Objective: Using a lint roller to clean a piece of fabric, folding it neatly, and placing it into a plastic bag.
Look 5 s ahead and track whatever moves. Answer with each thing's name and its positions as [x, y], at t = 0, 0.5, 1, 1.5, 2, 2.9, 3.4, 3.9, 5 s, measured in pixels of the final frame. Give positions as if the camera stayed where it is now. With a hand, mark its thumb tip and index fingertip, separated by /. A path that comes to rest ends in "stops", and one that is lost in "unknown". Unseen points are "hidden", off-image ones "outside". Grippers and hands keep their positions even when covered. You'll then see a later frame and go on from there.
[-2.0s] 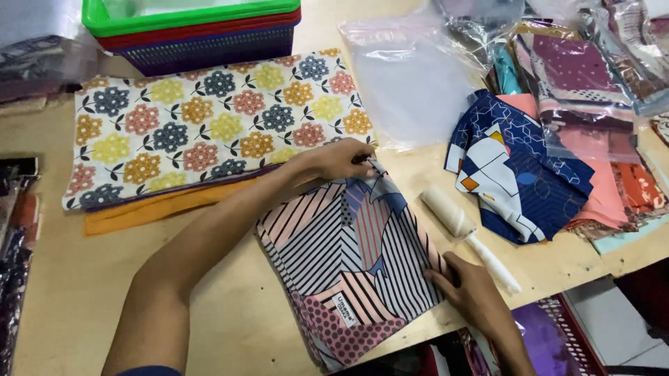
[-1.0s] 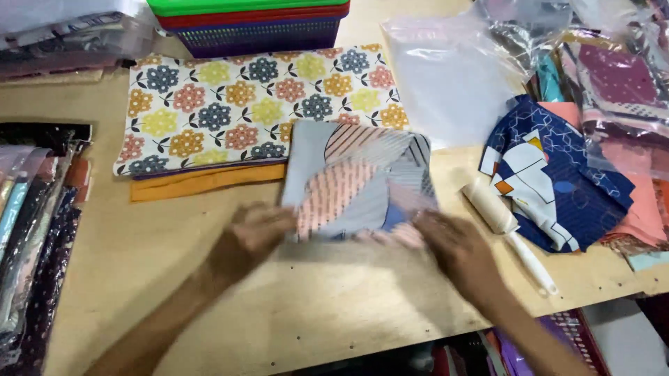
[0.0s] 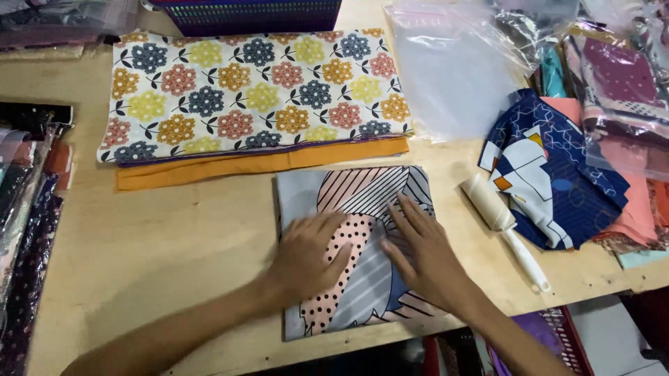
clear zip plastic bag: [533, 25] [533, 25] [533, 25] outside [506, 0] [285, 112] [215, 134] [219, 137] [219, 137]
left hand: [350, 247]/[348, 214] [348, 222]/[325, 180] [431, 168]/[426, 148] [446, 170]/[450, 153] [449, 172]/[447, 158] [271, 181]/[283, 188] [214, 206]/[257, 215] [306, 264]/[255, 210] [319, 187]/[329, 167]
right hand: [383, 249]/[387, 203] [373, 203]/[391, 170] [421, 171]/[418, 168] [494, 66]/[507, 47] [506, 27]/[510, 37] [360, 122]/[353, 108] [310, 198]/[295, 166] [413, 229]/[427, 216] [409, 195]/[400, 193]

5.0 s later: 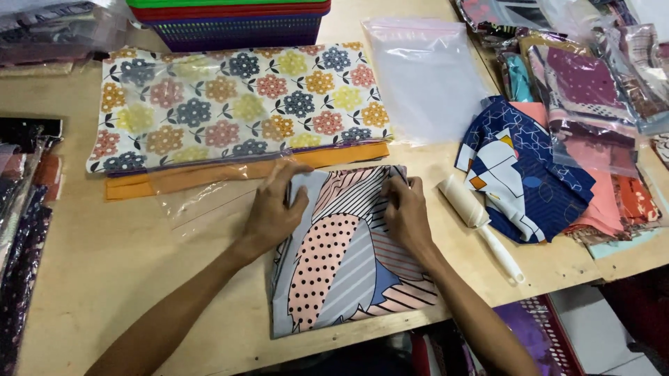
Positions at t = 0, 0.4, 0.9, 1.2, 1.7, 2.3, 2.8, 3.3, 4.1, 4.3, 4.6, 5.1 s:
grey and pink striped and dotted fabric: [350, 251] [348, 252] [341, 255] [354, 270] [376, 261] [377, 260] [368, 260] [374, 258] [373, 258] [373, 256] [379, 245] [372, 236]
left hand: [304, 190]/[314, 170] [282, 193]/[271, 155] [288, 283]/[295, 279] [337, 352]/[351, 339] [330, 250]/[317, 218] [328, 219]/[328, 214] [327, 269]/[302, 241] [391, 355]/[379, 305] [332, 202]/[325, 181] [330, 194]/[328, 183] [319, 178]/[312, 167] [315, 194]/[313, 184]
right hand: [392, 197]/[383, 194] [396, 201]/[386, 189] [409, 255]/[419, 233] [420, 226]/[410, 202] [414, 197]/[423, 173] [422, 211]/[434, 219] [402, 191]/[409, 197] [345, 189]/[344, 173] [415, 195]/[431, 193] [420, 182]/[434, 185] [411, 163]/[428, 163] [414, 162]/[422, 165]

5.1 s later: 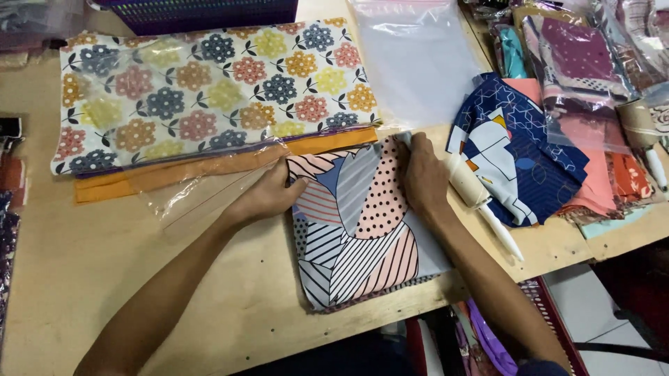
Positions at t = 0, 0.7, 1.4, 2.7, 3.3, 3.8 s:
grey and pink striped and dotted fabric: [364, 225] [354, 243] [358, 247] [342, 265] [335, 262] [300, 228]
clear zip plastic bag: [183, 136] [183, 136] [193, 133] [224, 188] [202, 172] [207, 163]
left hand: [300, 186]/[298, 175] [316, 172]/[325, 167] [250, 191]/[248, 188] [297, 231]/[297, 228] [287, 212]/[292, 210] [298, 219]/[295, 220]
right hand: [404, 147]/[413, 149] [296, 210]/[332, 185] [330, 203]/[332, 198] [316, 249]/[311, 236] [275, 236]/[278, 222] [271, 217]/[278, 215]

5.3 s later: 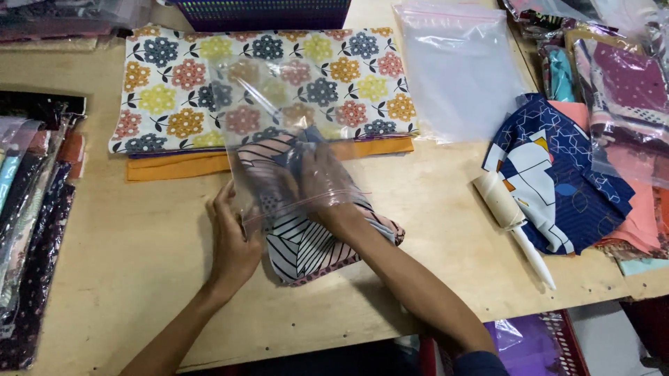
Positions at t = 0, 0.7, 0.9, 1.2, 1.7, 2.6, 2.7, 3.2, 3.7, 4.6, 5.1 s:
grey and pink striped and dotted fabric: [311, 214] [311, 206] [310, 208] [311, 209] [310, 208] [315, 208] [316, 207] [323, 208] [325, 211] [325, 213] [288, 203]
clear zip plastic bag: [284, 141] [281, 133] [281, 137] [285, 134] [286, 132] [288, 132] [291, 131] [295, 132] [297, 136] [287, 144] [240, 161]
left hand: [256, 210]/[233, 179] [265, 208]/[252, 176] [261, 218]/[250, 180] [259, 217]/[259, 178] [264, 216]/[258, 181] [268, 221]/[260, 186] [268, 220]/[260, 186] [278, 219]/[274, 186] [287, 225]/[282, 192] [272, 220]/[271, 204] [240, 248]/[248, 242]
right hand: [279, 180]/[304, 155] [310, 161]/[309, 151] [314, 157]/[316, 139] [319, 152]/[322, 141] [311, 186]/[315, 161] [276, 189]/[277, 155] [281, 176]/[290, 143] [328, 171]/[336, 155] [321, 169]/[321, 167] [271, 162]/[273, 154] [208, 145]/[209, 140]

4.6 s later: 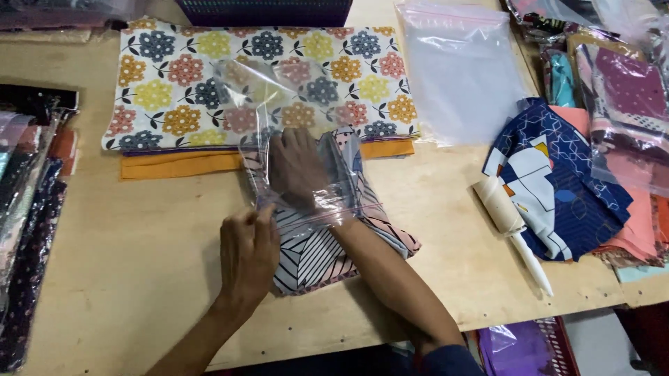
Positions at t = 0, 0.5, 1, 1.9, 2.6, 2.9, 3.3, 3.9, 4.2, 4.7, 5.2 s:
grey and pink striped and dotted fabric: [324, 216] [286, 206] [255, 216] [258, 205] [253, 203] [257, 209] [303, 267] [285, 254] [288, 257] [284, 259] [279, 259]
clear zip plastic bag: [287, 146] [239, 163] [211, 173] [220, 159] [213, 164] [213, 168] [269, 218] [267, 225] [271, 225] [264, 225] [265, 224]
left hand: [270, 223]/[270, 207] [237, 252]/[245, 245] [216, 248]/[194, 216] [231, 268]/[212, 216] [247, 249]/[242, 208] [240, 268]/[261, 224] [280, 330]/[309, 296] [286, 314]/[299, 275] [270, 320]/[289, 272] [270, 317]/[281, 279] [308, 322]/[309, 297]
right hand: [270, 164]/[272, 155] [206, 145]/[207, 140] [157, 185]/[163, 176] [244, 151]/[253, 117] [190, 206]/[185, 163] [207, 207]/[190, 175] [264, 226]/[248, 204] [223, 250]/[231, 210] [254, 238]/[262, 204] [265, 224]/[267, 198] [258, 231]/[268, 190]

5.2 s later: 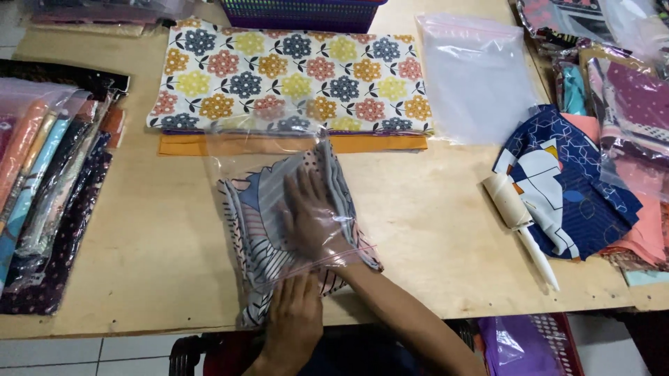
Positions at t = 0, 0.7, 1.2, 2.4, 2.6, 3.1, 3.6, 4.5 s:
clear zip plastic bag: [284, 198] [284, 198] [282, 198] [289, 194] [288, 193] [288, 197] [288, 201] [290, 211]
left hand: [317, 291]/[320, 269] [312, 282]/[300, 240] [306, 265]/[288, 226] [303, 250]/[284, 213] [299, 250]/[279, 215] [304, 256]/[281, 223] [295, 319]/[289, 313] [260, 304]/[266, 288]
right hand: [278, 203]/[288, 169] [289, 203]/[298, 167] [296, 174]/[292, 199] [315, 215]/[323, 185] [307, 222]/[318, 193] [300, 227]/[307, 190] [253, 214]/[262, 173] [269, 173]/[290, 143]

